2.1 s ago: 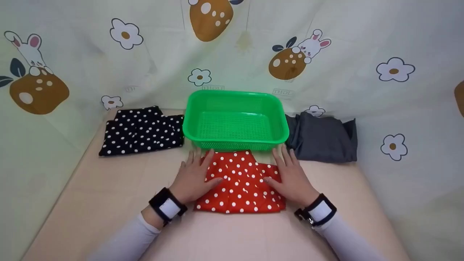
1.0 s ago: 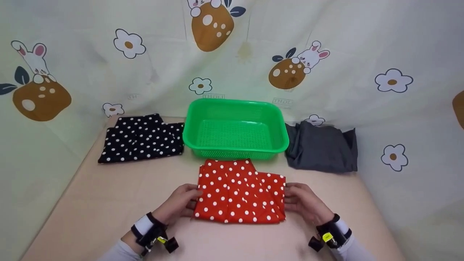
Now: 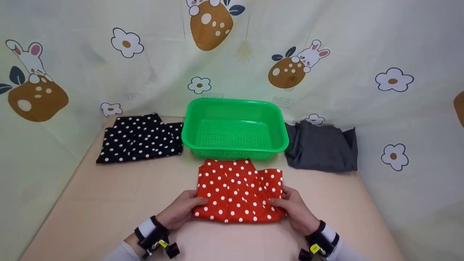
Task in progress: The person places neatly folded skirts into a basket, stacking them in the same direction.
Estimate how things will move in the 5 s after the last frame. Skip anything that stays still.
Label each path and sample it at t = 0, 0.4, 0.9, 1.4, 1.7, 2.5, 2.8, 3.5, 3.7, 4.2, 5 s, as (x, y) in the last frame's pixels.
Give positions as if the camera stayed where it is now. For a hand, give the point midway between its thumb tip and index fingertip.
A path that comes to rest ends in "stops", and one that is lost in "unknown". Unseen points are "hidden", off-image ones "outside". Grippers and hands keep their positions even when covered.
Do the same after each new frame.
red polka-dot skirt: (239, 193) (240, 192) (243, 189) (240, 148) (241, 126) (235, 123) (235, 127) (235, 134) stops
left hand: (209, 198) (209, 198) (209, 191) (207, 150) (209, 126) (206, 123) (209, 128) (206, 133) (206, 129) (214, 128) (262, 149)
right hand: (265, 195) (262, 198) (269, 195) (269, 153) (271, 128) (259, 128) (259, 132) (258, 134) (260, 131) (263, 126) (321, 126)

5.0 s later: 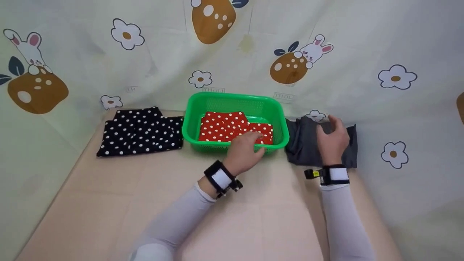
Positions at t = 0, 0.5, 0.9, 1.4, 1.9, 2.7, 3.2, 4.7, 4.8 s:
dark gray skirt: (313, 143) (313, 143) (322, 141) (323, 143) (322, 163) (295, 195) (252, 193) (241, 190) (241, 190)
left hand: (263, 144) (300, 168) (299, 163) (298, 167) (293, 162) (263, 200) (222, 202) (212, 187) (214, 188)
right hand: (322, 122) (333, 145) (340, 155) (335, 154) (337, 174) (309, 197) (269, 191) (263, 185) (260, 186)

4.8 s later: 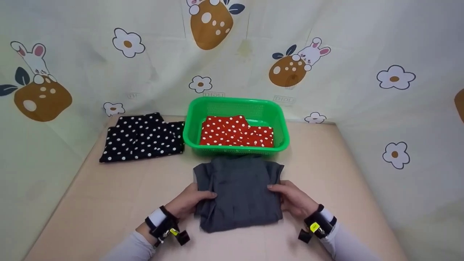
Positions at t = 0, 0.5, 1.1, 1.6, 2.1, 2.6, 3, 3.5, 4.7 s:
dark gray skirt: (240, 193) (238, 194) (239, 191) (242, 182) (241, 150) (241, 116) (238, 115) (236, 125) (236, 125)
left hand: (215, 191) (217, 197) (217, 195) (218, 183) (218, 152) (215, 118) (212, 120) (205, 116) (220, 121)
right hand: (261, 189) (254, 195) (256, 191) (262, 181) (263, 150) (262, 120) (260, 123) (264, 121) (255, 119)

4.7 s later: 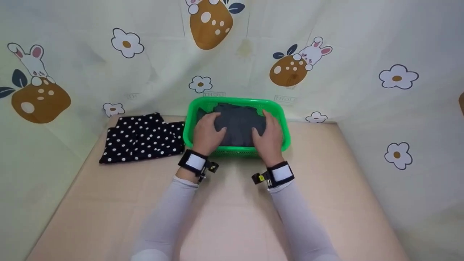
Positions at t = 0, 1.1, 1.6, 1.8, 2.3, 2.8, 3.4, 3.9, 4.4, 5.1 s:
black polka-dot skirt: (142, 138) (142, 138) (145, 139) (146, 145) (149, 161) (150, 173) (172, 188) (207, 191) (240, 191) (238, 190)
left hand: (220, 122) (140, 135) (127, 157) (124, 164) (123, 177) (120, 195) (142, 210) (177, 211) (209, 209) (204, 188)
right hand: (256, 120) (196, 132) (170, 162) (177, 163) (172, 170) (180, 189) (202, 204) (235, 211) (266, 213) (274, 184)

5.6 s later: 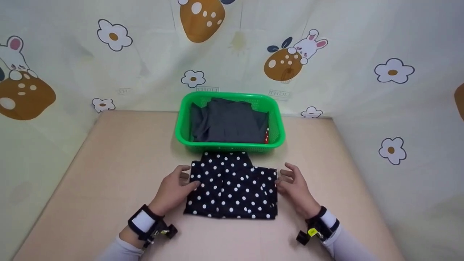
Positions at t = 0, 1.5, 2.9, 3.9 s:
black polka-dot skirt: (232, 187) (235, 192) (238, 159) (231, 115)
left hand: (192, 177) (204, 190) (202, 156) (198, 115)
right hand: (279, 175) (260, 190) (269, 159) (260, 121)

